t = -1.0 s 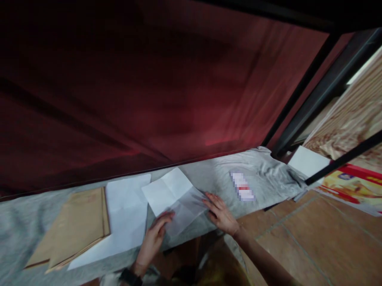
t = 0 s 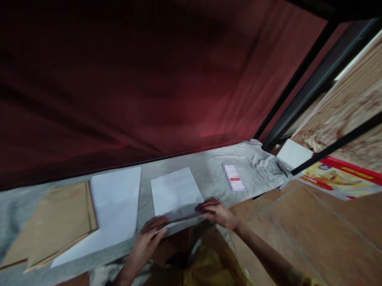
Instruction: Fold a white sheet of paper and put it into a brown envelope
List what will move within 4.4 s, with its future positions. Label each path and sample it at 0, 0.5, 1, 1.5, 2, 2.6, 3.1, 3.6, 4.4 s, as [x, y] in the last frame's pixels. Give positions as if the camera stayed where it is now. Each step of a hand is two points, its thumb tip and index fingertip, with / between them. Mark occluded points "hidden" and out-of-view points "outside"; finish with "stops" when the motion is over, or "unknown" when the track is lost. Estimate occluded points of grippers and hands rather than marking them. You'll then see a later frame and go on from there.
white sheet of paper: [177, 199] [175, 195] [173, 191] [173, 188] [173, 186] [174, 186] [172, 188] [173, 188] [180, 191]
left hand: [165, 232]/[169, 225] [159, 210]/[156, 208] [175, 216]/[178, 202] [175, 205]/[171, 191] [172, 198]/[167, 188] [171, 198]/[165, 188] [177, 204]/[176, 192] [178, 204]/[179, 193] [187, 215]/[185, 200]
right hand: [203, 217]/[199, 215] [196, 193]/[197, 195] [193, 189]/[195, 190] [190, 181]/[192, 182] [188, 176]/[191, 175] [174, 192]/[173, 181] [176, 187]/[173, 181] [181, 171]/[181, 167] [196, 189]/[193, 190]

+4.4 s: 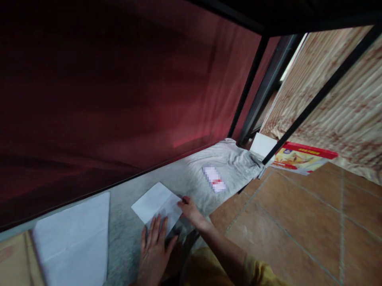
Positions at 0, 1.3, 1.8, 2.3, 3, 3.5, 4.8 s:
white sheet of paper: [160, 209] [159, 209] [162, 208] [159, 206] [156, 204] [154, 203] [153, 202]
right hand: [178, 202]/[175, 205] [156, 202]/[154, 192] [183, 217]/[179, 215] [177, 204]/[177, 205] [170, 197]/[171, 198] [166, 193]/[168, 193] [161, 186]/[164, 185]

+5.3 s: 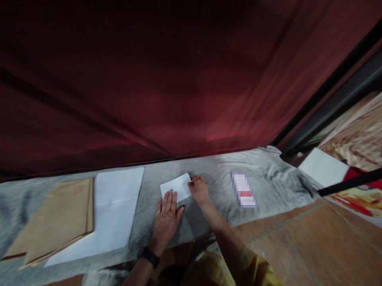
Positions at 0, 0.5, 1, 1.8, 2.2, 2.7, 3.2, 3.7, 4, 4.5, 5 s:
white sheet of paper: [177, 188] [176, 192] [174, 200] [175, 212] stops
left hand: [181, 208]/[176, 194] [173, 207]/[166, 194] [164, 212]/[163, 207] [165, 213]/[161, 207] [165, 211]/[161, 199] [174, 222]/[179, 208] [165, 225]/[169, 212] [181, 215]/[183, 202] [173, 218]/[172, 201] [167, 221]/[168, 202] [166, 221]/[163, 204]
right hand: [191, 183]/[191, 183] [189, 189]/[190, 191] [192, 205]/[191, 203] [192, 206]/[190, 208] [191, 202]/[188, 190] [167, 212]/[168, 200] [181, 214]/[183, 197] [183, 213]/[186, 197] [183, 212]/[186, 196] [166, 217]/[170, 200] [179, 215]/[184, 198]

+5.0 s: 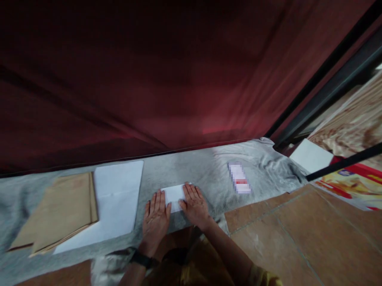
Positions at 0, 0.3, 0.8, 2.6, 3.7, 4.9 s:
left hand: [168, 208]/[164, 193] [170, 208]/[165, 193] [173, 211]/[174, 195] [161, 195]/[159, 191] [163, 198]/[163, 200] [162, 200]/[159, 200]
right hand: [180, 203]/[184, 187] [182, 202]/[185, 187] [176, 206]/[176, 192] [173, 213]/[171, 197] [171, 207]/[172, 193] [174, 204]/[176, 191]

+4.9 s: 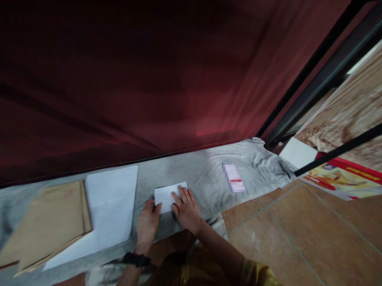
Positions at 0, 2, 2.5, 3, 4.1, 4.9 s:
brown envelope: [56, 222] hidden [110, 216] [128, 223] [146, 237] [125, 237]
right hand: [172, 207]/[173, 194] [177, 203]/[175, 192] [160, 208]/[159, 204] [162, 213]/[161, 214] [179, 218]/[181, 219] [172, 205]/[166, 196]

